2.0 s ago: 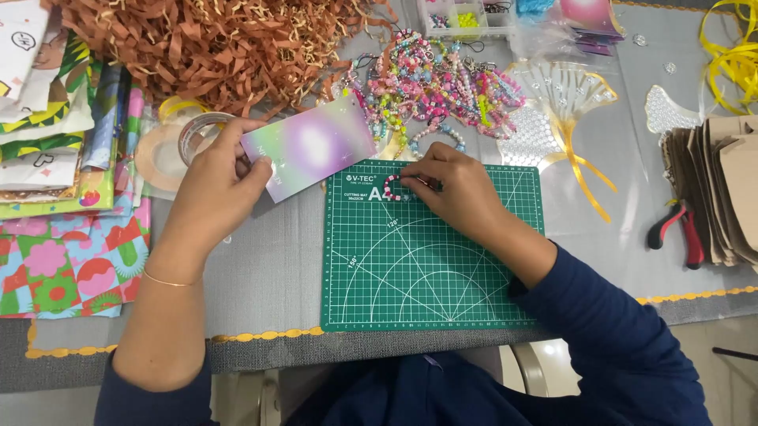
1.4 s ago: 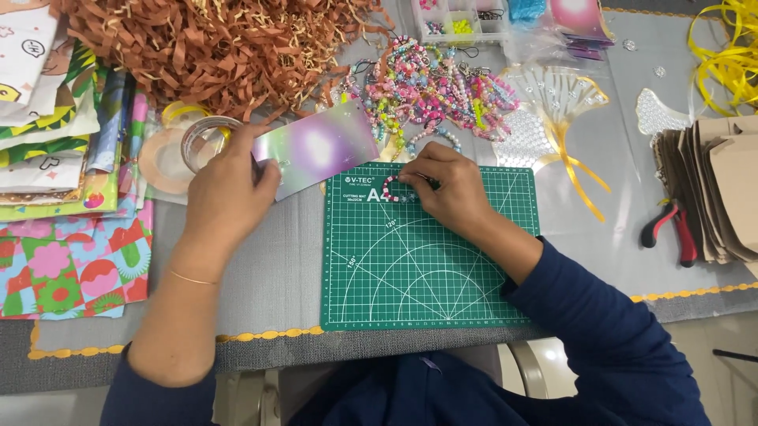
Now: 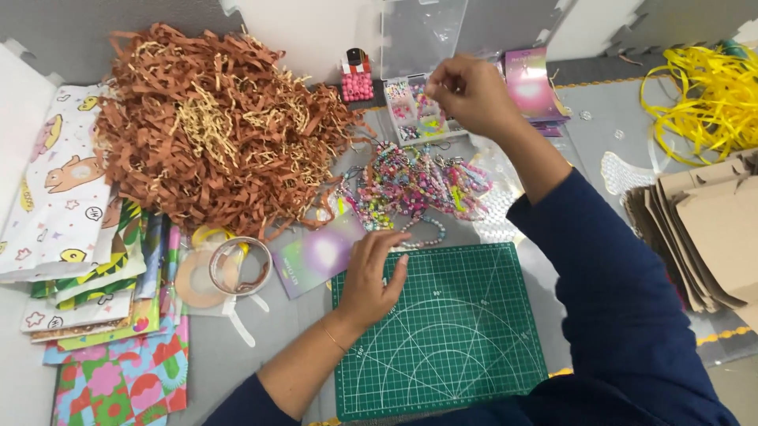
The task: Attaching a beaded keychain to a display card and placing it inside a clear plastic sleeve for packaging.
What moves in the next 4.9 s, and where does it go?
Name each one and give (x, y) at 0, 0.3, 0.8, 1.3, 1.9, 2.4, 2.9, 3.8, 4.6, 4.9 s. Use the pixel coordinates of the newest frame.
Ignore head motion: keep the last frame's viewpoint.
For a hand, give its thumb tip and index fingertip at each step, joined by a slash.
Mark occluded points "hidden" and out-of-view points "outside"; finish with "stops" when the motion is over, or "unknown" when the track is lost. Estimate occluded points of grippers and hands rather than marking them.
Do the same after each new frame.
purple-green keychain display card: (320, 253) (320, 253) (320, 253) (320, 253) (320, 253) (320, 253) (320, 253) (320, 253) (332, 252) (360, 244)
multicolored beaded keychain with black loop: hidden hidden hidden hidden (426, 212) (412, 272) (413, 277) (484, 263) (472, 267) (468, 281)
short pink and blue bead strand: (422, 104) (402, 96) (394, 94) hidden hidden hidden hidden hidden hidden hidden
left hand: (405, 259)/(409, 236) (401, 256)/(407, 236) (402, 253)/(408, 234) (403, 256)/(416, 257) (398, 254)/(428, 237) (408, 252)/(418, 241) (414, 256)/(425, 241) (415, 280)/(433, 277) (340, 274)/(310, 230) (346, 258)/(346, 223)
right hand: (427, 87)/(433, 93) (404, 80)/(408, 88) (407, 103)/(407, 110) (429, 163)/(424, 165) (442, 223)/(439, 219) (442, 282)/(443, 286) (425, 263)/(429, 244) (469, 216)/(466, 220) (451, 238)/(447, 243) (442, 257)/(439, 260)

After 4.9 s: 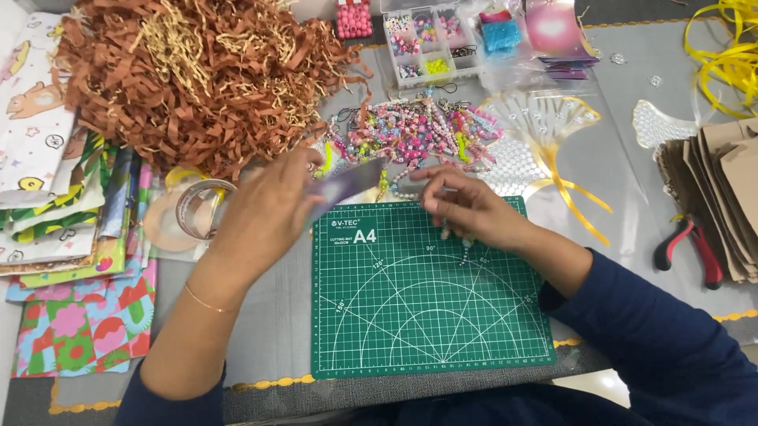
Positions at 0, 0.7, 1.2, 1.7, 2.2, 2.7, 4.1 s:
purple-green keychain display card: (338, 189) (399, 206) (403, 242) (404, 256) (413, 259) (419, 260) (420, 254)
multicolored beaded keychain with black loop: (457, 232) (442, 247) (460, 234) (457, 230) (453, 233) (454, 236) (457, 230)
left hand: (319, 202)/(319, 161) (381, 203)/(374, 172) (372, 213)/(378, 214) (383, 222)/(386, 226) (390, 230)/(394, 234) (397, 232)/(407, 220) (399, 229)/(407, 220)
right hand: (428, 203)/(425, 207) (437, 223)/(434, 223) (428, 214)/(424, 210) (425, 223)/(419, 221) (422, 227)/(419, 226) (420, 233)/(420, 231) (423, 228)/(435, 205)

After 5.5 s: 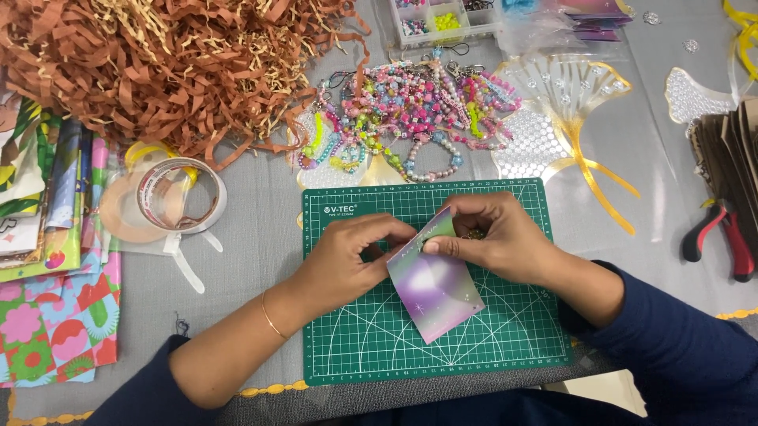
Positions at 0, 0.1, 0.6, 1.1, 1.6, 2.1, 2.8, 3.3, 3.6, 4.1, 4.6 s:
purple-green keychain display card: (434, 276) (433, 277) (387, 252) (379, 283) (422, 178) (427, 194) (420, 195) (423, 195) (424, 192) (424, 190) (430, 184)
multicolored beaded keychain with black loop: (471, 234) (469, 236) (438, 253) (427, 276) (443, 222) (437, 258) hidden hidden hidden (432, 256) hidden
left hand: (410, 248)/(421, 240) (414, 253)/(421, 245) (375, 204)/(381, 202) (397, 221)/(401, 219) (423, 252)/(423, 219) (400, 224)/(416, 218) (400, 227)/(402, 223) (402, 224)/(405, 224) (401, 220)/(408, 218) (397, 219)/(409, 216) (404, 226)/(418, 217)
right hand: (422, 248)/(427, 241) (420, 250)/(426, 243) (430, 240)/(435, 235) (426, 243)/(419, 234) (471, 199)/(473, 149) (445, 228)/(435, 214) (436, 218)/(430, 225) stops

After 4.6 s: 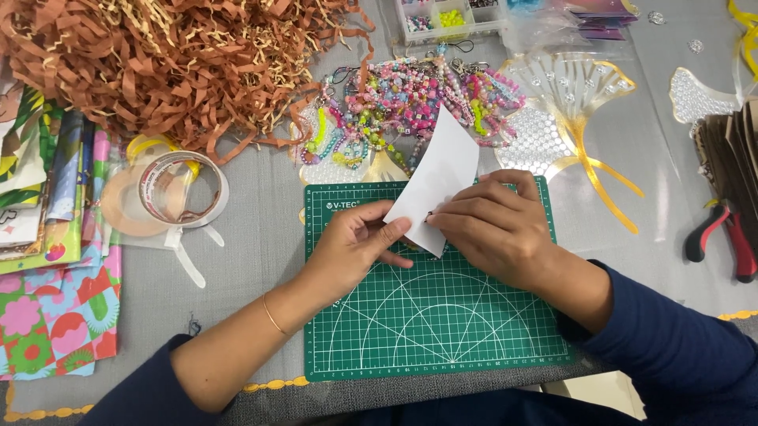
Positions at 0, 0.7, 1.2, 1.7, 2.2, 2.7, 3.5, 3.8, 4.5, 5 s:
purple-green keychain display card: (436, 181) (424, 179) (407, 179) (410, 180) (424, 208) (392, 252) (393, 257) (393, 257) (395, 263) (391, 263)
multicolored beaded keychain with black loop: hidden hidden (429, 242) (431, 243) (430, 245) (431, 258) (425, 260) (422, 258) (441, 247) (434, 254)
left hand: (410, 222)/(423, 214) (407, 214)/(417, 204) (409, 221)/(416, 211) (412, 221)/(411, 217) (400, 232)/(405, 234) (382, 205)/(388, 195) (386, 211)/(394, 194) (386, 212)/(396, 197) (401, 216)/(411, 209) (412, 225)/(415, 200)
right hand: (436, 214)/(433, 223) (424, 233)/(422, 214) (443, 212)/(429, 209) (447, 212)/(436, 202) (455, 214)/(444, 205) (426, 212)/(420, 184) (458, 292)/(464, 289) (457, 279)/(448, 282) (471, 204)/(463, 186) (426, 229)/(425, 222)

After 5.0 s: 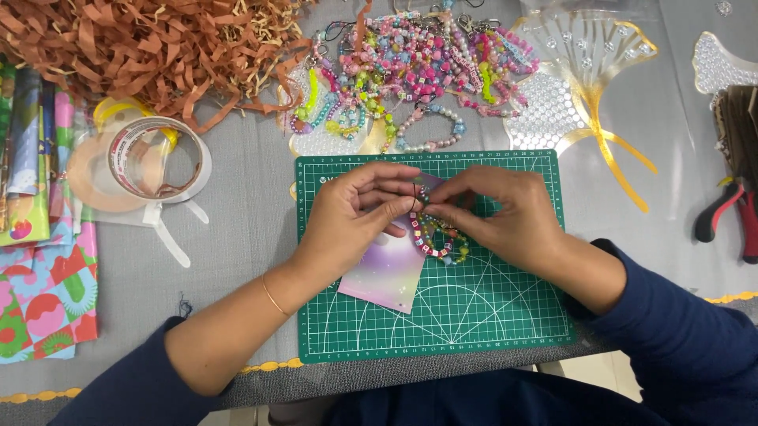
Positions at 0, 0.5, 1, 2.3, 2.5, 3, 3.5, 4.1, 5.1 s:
multicolored beaded keychain with black loop: (437, 234) (437, 233) (438, 236) (422, 225) (421, 229) (422, 221) (431, 212) (421, 215) (418, 219)
left hand: (414, 203)/(417, 175) (411, 209)/(416, 168) (411, 207)/(410, 153) (407, 209)/(391, 195) (408, 208)/(407, 200) (400, 199)/(400, 197) (398, 195)/(398, 202) (394, 196)/(399, 198) (398, 200)/(405, 188)
right hand: (429, 207)/(428, 200) (424, 208)/(416, 193) (423, 198)/(415, 198) (426, 204)/(421, 198) (425, 205)/(417, 201) (435, 239)/(434, 230) (449, 188)/(435, 178) (422, 200)/(421, 187) (408, 196)/(405, 193)

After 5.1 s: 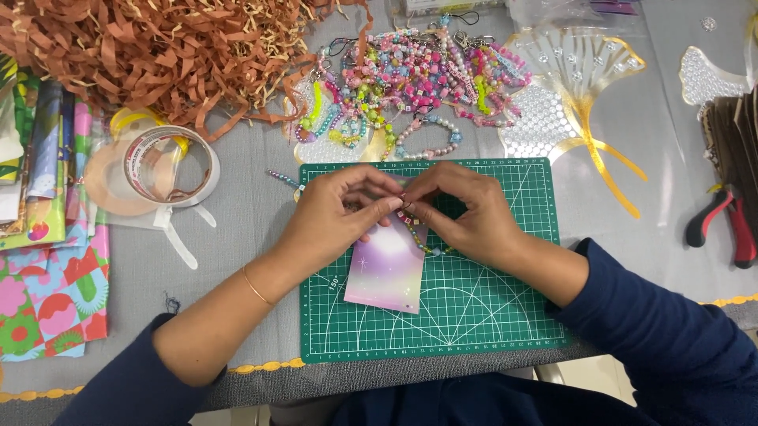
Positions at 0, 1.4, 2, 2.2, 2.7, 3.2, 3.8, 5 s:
purple-green keychain display card: (388, 245) (390, 245) (390, 245) (390, 245) (390, 245) (390, 245) (361, 234) (362, 233)
multicolored beaded keychain with black loop: (415, 222) (406, 226) (402, 221) (405, 219) (392, 211) (395, 220) (367, 187) (356, 215)
left hand: (396, 205)/(402, 193) (393, 212)/(393, 205) (390, 201)/(393, 200) (387, 198)/(390, 200) (386, 202)/(394, 208) (395, 212)/(404, 214) (365, 156)/(372, 147) (350, 224)/(341, 219)
right hand: (405, 201)/(402, 198) (409, 208)/(405, 205) (445, 237)/(440, 227) (443, 224)/(433, 223) (404, 204)/(403, 193) (400, 200)/(397, 197) (399, 209)/(396, 208) (400, 212)/(386, 201)

